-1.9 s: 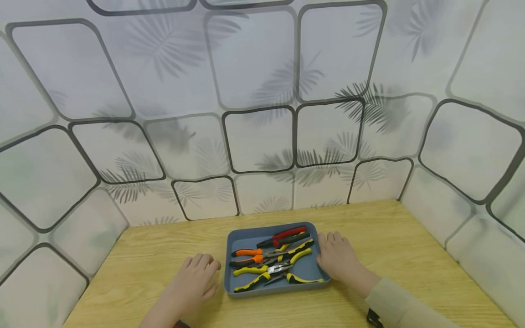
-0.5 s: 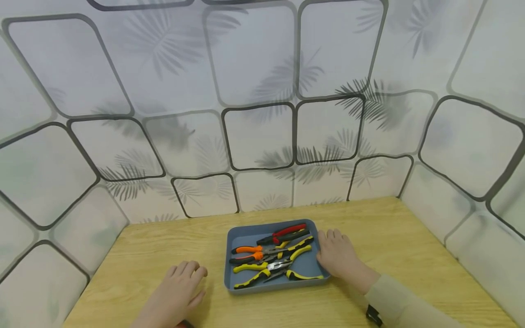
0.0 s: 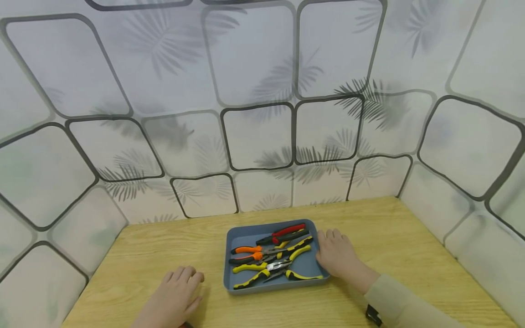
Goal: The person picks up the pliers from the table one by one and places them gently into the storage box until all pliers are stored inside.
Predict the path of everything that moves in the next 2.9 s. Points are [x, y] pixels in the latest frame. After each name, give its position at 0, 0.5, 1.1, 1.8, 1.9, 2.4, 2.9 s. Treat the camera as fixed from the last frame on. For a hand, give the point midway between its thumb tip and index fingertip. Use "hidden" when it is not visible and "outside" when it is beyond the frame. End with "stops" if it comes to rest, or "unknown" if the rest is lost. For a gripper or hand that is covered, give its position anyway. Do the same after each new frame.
left hand: [203, 291] [196, 295] [188, 305] [180, 311] [178, 313] [178, 317] [185, 316]

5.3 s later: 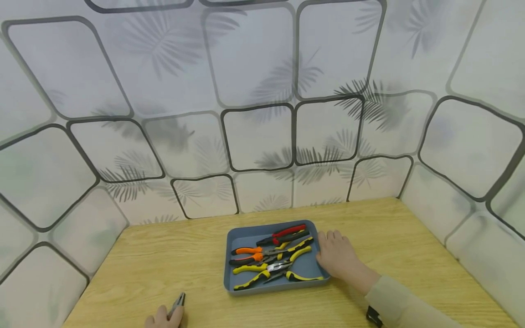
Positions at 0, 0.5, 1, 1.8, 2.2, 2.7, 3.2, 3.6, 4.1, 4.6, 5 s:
red and black handled pliers: hidden [178, 312] [180, 309] [186, 300] [188, 294] [194, 284] [201, 275] [206, 268] [209, 263] [213, 258] [221, 255]

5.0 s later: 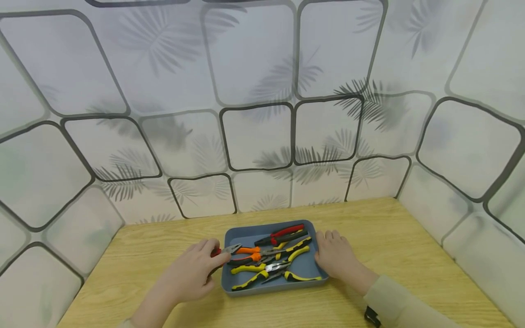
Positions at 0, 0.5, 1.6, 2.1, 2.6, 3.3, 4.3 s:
red and black handled pliers: [219, 255] [226, 252] [241, 247] [245, 244] [248, 241] [255, 240] [263, 239]
left hand: [219, 267] [227, 266] [242, 257] [244, 256] [247, 253] [254, 252] [261, 250]

